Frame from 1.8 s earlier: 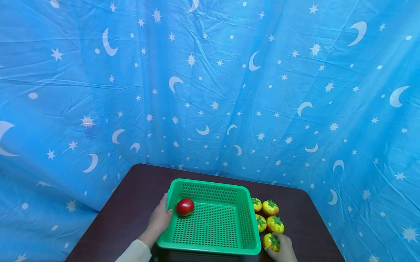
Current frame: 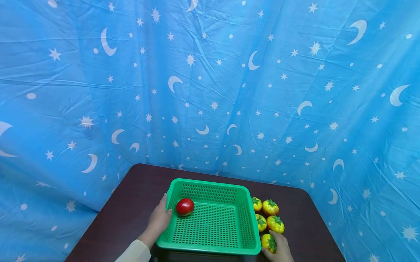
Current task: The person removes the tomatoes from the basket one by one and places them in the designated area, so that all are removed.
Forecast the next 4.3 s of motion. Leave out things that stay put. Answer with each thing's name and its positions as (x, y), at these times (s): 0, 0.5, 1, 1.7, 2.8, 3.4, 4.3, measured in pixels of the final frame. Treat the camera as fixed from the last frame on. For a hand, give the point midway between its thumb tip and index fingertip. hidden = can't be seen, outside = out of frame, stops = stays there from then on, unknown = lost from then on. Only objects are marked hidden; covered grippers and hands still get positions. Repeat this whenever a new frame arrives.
right hand: (260, 242) (261, 240) (263, 235) (257, 205) (206, 196) (193, 196) (175, 208)

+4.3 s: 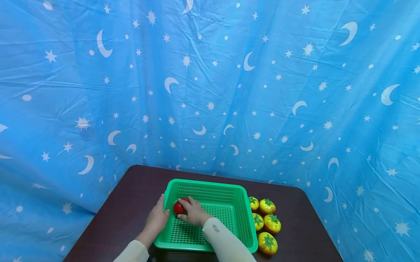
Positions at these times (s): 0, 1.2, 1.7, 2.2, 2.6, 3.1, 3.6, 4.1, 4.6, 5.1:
yellow-red tomato with green stem: (182, 207) (183, 209) (186, 208) (188, 209) (189, 209) (190, 210) (192, 209) (199, 205) (208, 203) (214, 201)
right hand: (173, 209) (173, 209) (176, 209) (178, 208) (180, 211) (180, 213) (184, 211) (190, 206) (199, 204) (205, 202)

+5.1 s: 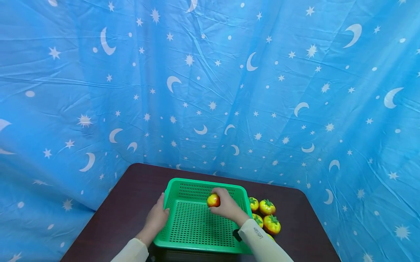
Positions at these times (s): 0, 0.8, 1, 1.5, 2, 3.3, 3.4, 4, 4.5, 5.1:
yellow-red tomato with green stem: (215, 201) (233, 198) (237, 196) (249, 198) (261, 203) (285, 223) (286, 224) (283, 234) (282, 239) (282, 241)
right hand: (205, 202) (226, 197) (229, 196) (242, 198) (254, 203) (279, 223) (280, 225) (278, 234) (277, 241) (276, 244)

